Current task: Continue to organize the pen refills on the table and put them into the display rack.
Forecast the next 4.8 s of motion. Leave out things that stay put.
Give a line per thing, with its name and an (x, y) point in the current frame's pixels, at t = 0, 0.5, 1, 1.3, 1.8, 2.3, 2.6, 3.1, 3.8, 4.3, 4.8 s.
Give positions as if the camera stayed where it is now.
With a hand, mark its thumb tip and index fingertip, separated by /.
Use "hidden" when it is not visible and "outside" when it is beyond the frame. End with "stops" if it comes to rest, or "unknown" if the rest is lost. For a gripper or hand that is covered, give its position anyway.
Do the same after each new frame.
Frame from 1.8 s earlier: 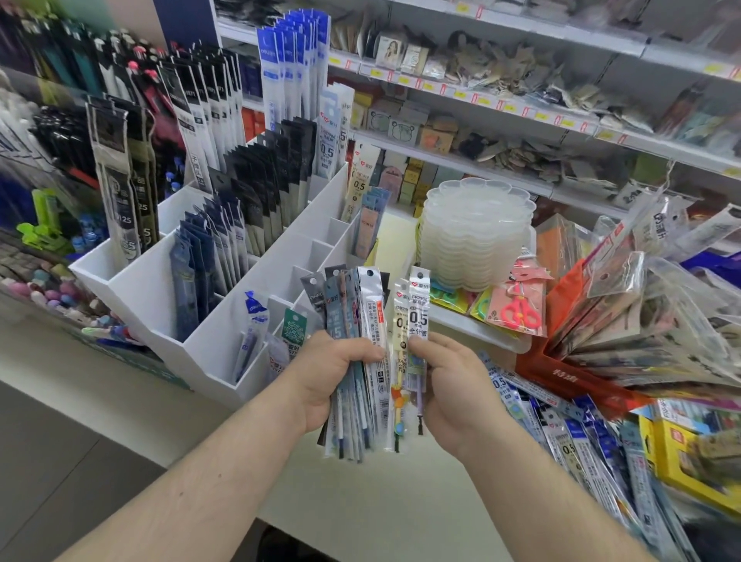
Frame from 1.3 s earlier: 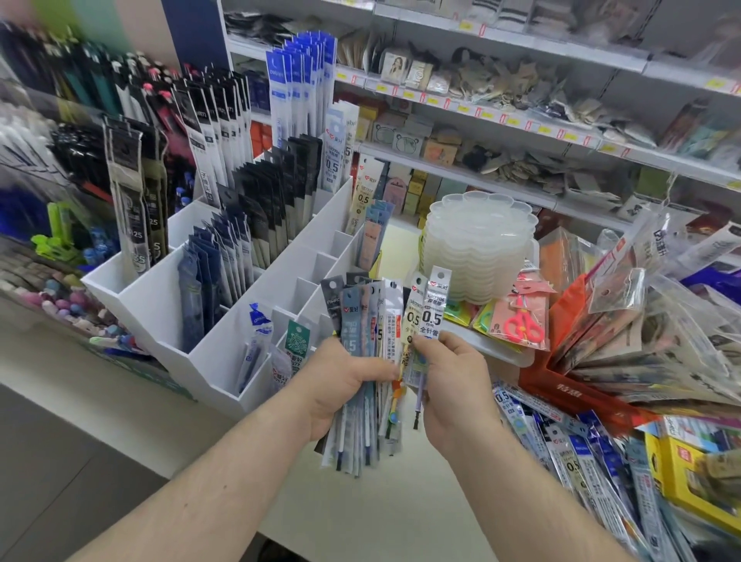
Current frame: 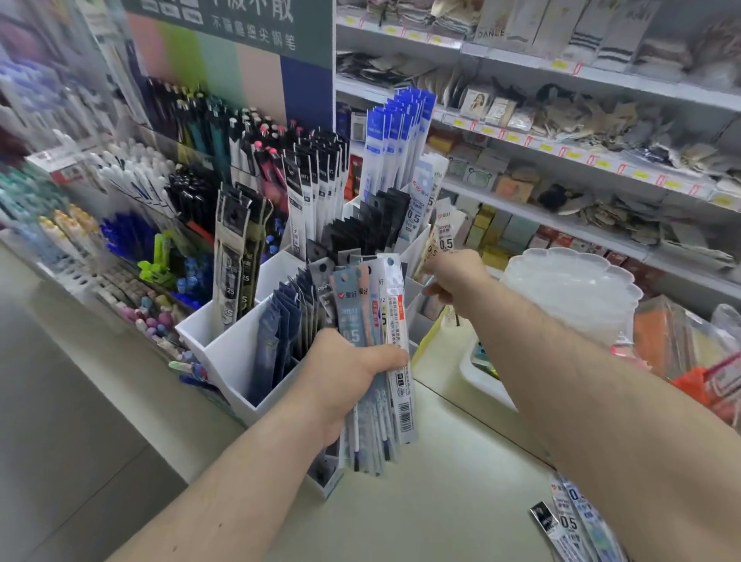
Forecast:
bundle of packaged pen refills: (368, 362) (374, 361) (374, 363) (367, 359) (365, 356) (362, 360) (361, 361) (387, 384) (427, 430) (450, 453) (455, 448)
white 0.5 refill packet: (447, 257) (453, 270) (474, 281) (479, 266) (463, 238) (446, 193) (422, 207) (414, 209) stops
bunch of black refill packets: (323, 290) (326, 289) (323, 292) (319, 287) (316, 285) (313, 287) (308, 288) (329, 304) (378, 352) (419, 378) (419, 371)
left hand: (401, 357)/(404, 344) (406, 358)/(410, 346) (404, 360)/(404, 344) (400, 356)/(400, 341) (396, 352)/(396, 335) (393, 353)/(392, 335) (391, 354)/(387, 331) (417, 377)/(417, 360) (475, 404)/(463, 408) (490, 414)/(507, 434) (474, 408)/(482, 408)
right hand: (436, 270)/(433, 273) (467, 225)/(428, 255) (486, 254)/(451, 266) (476, 253)/(459, 261) (460, 241)/(452, 240) (445, 196)/(438, 193) (412, 216)/(410, 223) (422, 228)/(420, 238) (500, 394)/(495, 404) (469, 426)/(474, 428) (439, 460)/(442, 423)

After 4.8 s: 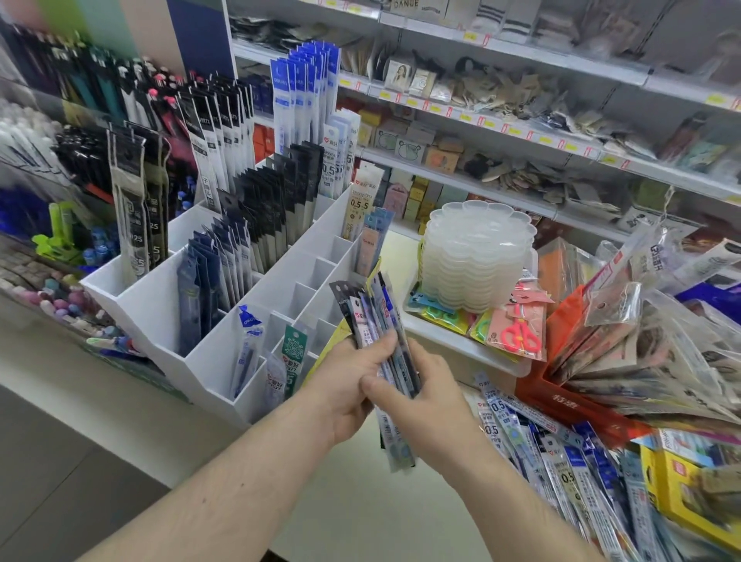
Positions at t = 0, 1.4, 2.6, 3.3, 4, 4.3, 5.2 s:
bundle of packaged pen refills: (382, 369) (439, 358) (443, 337) (447, 327) (455, 320) (441, 322) (462, 326)
bunch of black refill packets: (347, 311) (390, 359) (369, 353) (369, 362) (388, 360) (395, 358) (396, 365)
left hand: (397, 335)/(406, 336) (390, 348)/(393, 338) (392, 355)/(393, 349) (362, 331)/(395, 353) (384, 356)/(411, 344) (396, 342)/(402, 347) (383, 371)/(399, 367)
right hand: (364, 375)/(368, 348) (404, 379)/(400, 343) (392, 340)/(406, 330) (400, 338)/(415, 317) (408, 332)/(425, 311) (396, 338)/(414, 316) (410, 322)/(411, 314)

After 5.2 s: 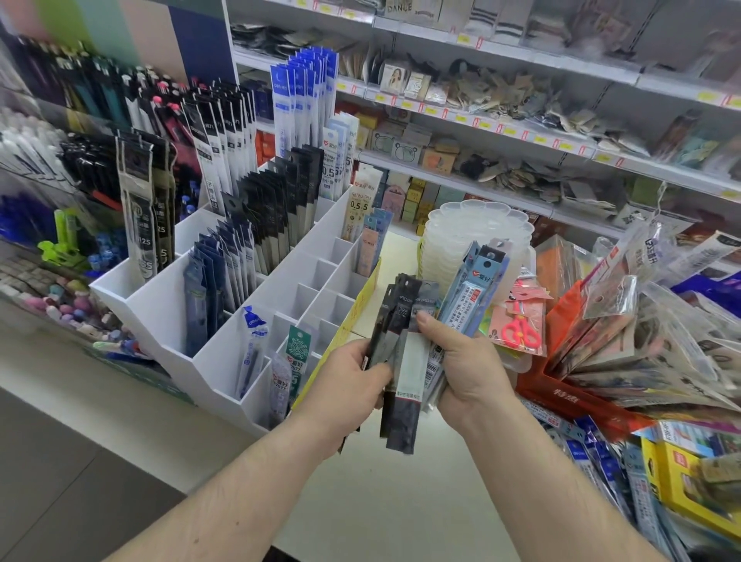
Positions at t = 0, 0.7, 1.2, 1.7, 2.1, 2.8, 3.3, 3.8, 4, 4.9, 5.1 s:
bundle of packaged pen refills: (463, 322) (463, 338) (448, 331) (473, 331) (458, 335) (431, 326) (460, 301) (425, 287) (450, 286) (410, 275) (467, 218)
bunch of black refill packets: (399, 362) (368, 370) (377, 376) (346, 370) (373, 374) (381, 377) (360, 371) (359, 378) (357, 369) (348, 315) (387, 251)
left hand: (386, 368)/(402, 364) (379, 355)/(400, 361) (392, 375)/(409, 375) (368, 358)/(377, 358) (364, 333)/(384, 360) (411, 386)/(407, 370) (388, 371)/(392, 366) (387, 368)/(394, 366) (382, 357)/(391, 350) (362, 324)/(370, 344) (334, 292)/(340, 291)
right hand: (412, 319)/(413, 311) (420, 340)/(415, 327) (402, 336)/(407, 322) (426, 334)/(434, 320) (411, 339)/(407, 324) (390, 346)/(403, 316) (409, 324)/(426, 288) (394, 331)/(405, 290) (399, 313)/(412, 280) (362, 297)/(368, 284) (410, 229)/(429, 224)

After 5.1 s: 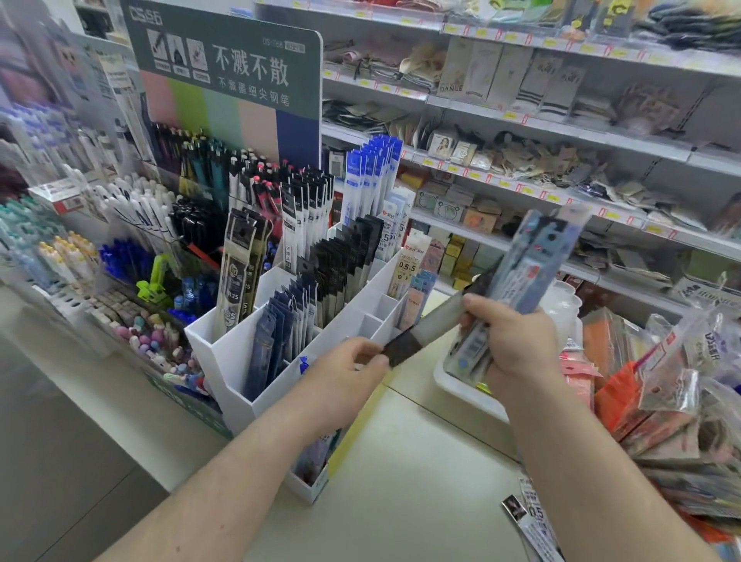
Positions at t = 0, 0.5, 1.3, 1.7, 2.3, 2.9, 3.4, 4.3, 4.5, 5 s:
bundle of packaged pen refills: (518, 295) (532, 241) (425, 208) (381, 232) (434, 312) (408, 406) (408, 409) (382, 412) (338, 383) (219, 391)
bunch of black refill packets: (440, 321) (457, 270) (379, 244) (349, 256) stops
short blue-topped refill packet: hidden hidden hidden hidden hidden (409, 348) (424, 376) (440, 403) (438, 386) (309, 385)
left hand: (384, 352)/(389, 351) (386, 307)/(397, 281) (369, 332)/(367, 296) (382, 360)/(388, 321) (388, 337)/(393, 345) (414, 391)/(428, 397) (434, 401)/(437, 400) (419, 430)/(411, 395) (365, 415)/(369, 375) (254, 418)/(261, 367)
right hand: (461, 300)/(480, 297) (475, 252)/(504, 253) (389, 228)/(407, 223) (367, 262)/(375, 254) (399, 330)/(411, 317) (386, 448)/(383, 397) (414, 427)/(398, 395) (438, 402)/(446, 404) (436, 386)/(445, 390) (313, 397)/(316, 409)

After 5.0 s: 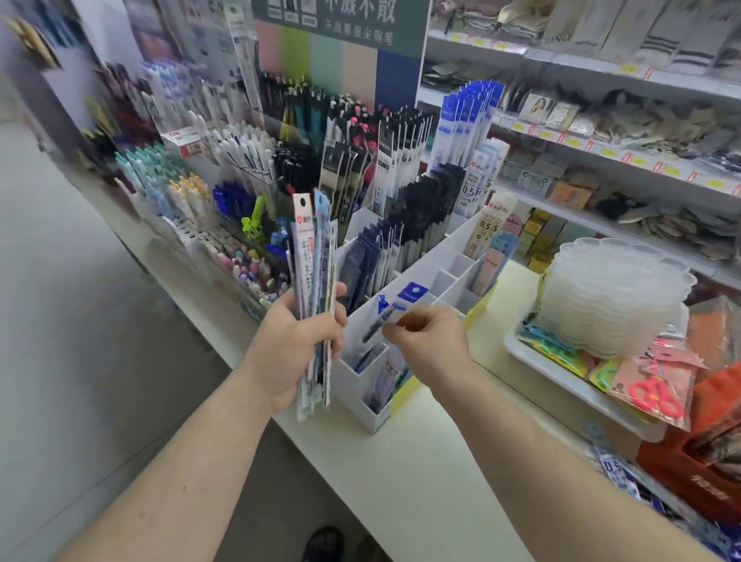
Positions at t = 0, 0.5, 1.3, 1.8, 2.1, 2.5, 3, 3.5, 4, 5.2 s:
bundle of packaged pen refills: (313, 306) (349, 307) (479, 350) (474, 351) (480, 356) (472, 369) (474, 363) (416, 287) (428, 267) (466, 328)
short blue-topped refill packet: (388, 316) (377, 326) stops
pair of cream 0.5 refill packets: hidden hidden (520, 365) (557, 366) (528, 373) (542, 376) (522, 363) (537, 279) (507, 212) (491, 221)
black and white refill packet: hidden hidden (527, 298) (506, 295) hidden hidden hidden hidden hidden hidden
left hand: (341, 333)/(348, 293) (369, 344)/(386, 302) (509, 368)/(524, 357) (502, 367)/(497, 343) (511, 377)/(515, 356) (509, 384)/(511, 374) (508, 401)/(514, 370) (443, 294)/(439, 283) (454, 283)/(448, 272) (509, 344)/(505, 327)
right hand: (387, 333)/(390, 341) (416, 310)/(411, 309) (525, 339)/(529, 333) (555, 331)/(542, 326) (530, 329)/(504, 330) (563, 313)/(540, 346) (542, 313)/(495, 315) (545, 269)/(544, 278) (502, 209)/(502, 220) (471, 291)/(473, 313)

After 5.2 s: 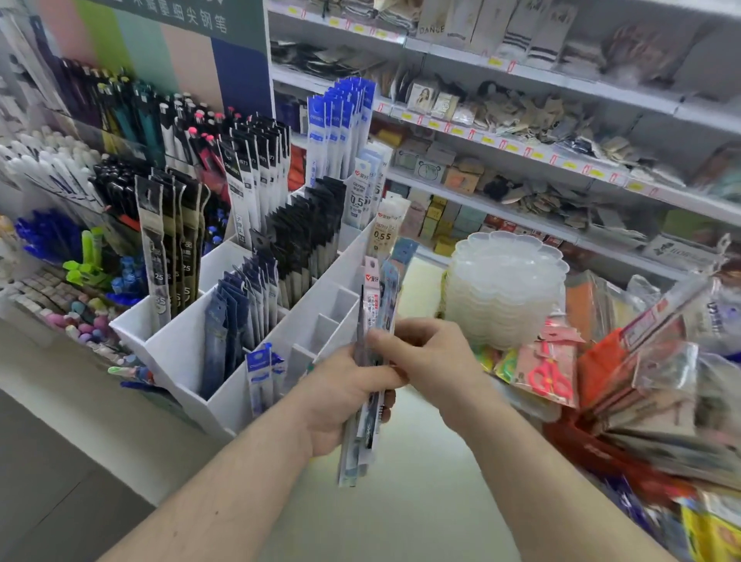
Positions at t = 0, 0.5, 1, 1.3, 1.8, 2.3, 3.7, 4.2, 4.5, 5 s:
bundle of packaged pen refills: (368, 371) (374, 398) (374, 395) (371, 395) (374, 390) (366, 393) (317, 320) (312, 310) stops
white and blue refill packet: hidden (425, 369) (417, 377) (422, 374) (437, 382) (422, 430) (432, 283) (414, 223) (396, 190) (361, 192)
black and white refill packet: hidden (437, 382) (432, 399) (437, 396) (452, 400) (444, 412) (479, 281) (472, 219) (442, 181) (381, 185)
left hand: (416, 381)/(410, 361) (417, 400)/(416, 374) (413, 375)/(411, 363) (407, 379)/(417, 373) (405, 397)/(402, 384) (402, 375)/(392, 376) (343, 322)/(332, 308) (330, 312)/(329, 291) stops
right hand: (369, 328)/(374, 353) (422, 353)/(407, 353) (414, 359)/(403, 363) (422, 358)/(410, 359) (433, 360)/(413, 348) (421, 367)/(406, 367) (447, 279)/(442, 285) (435, 221)/(433, 224) (407, 187)/(408, 204) (376, 199)/(379, 214)

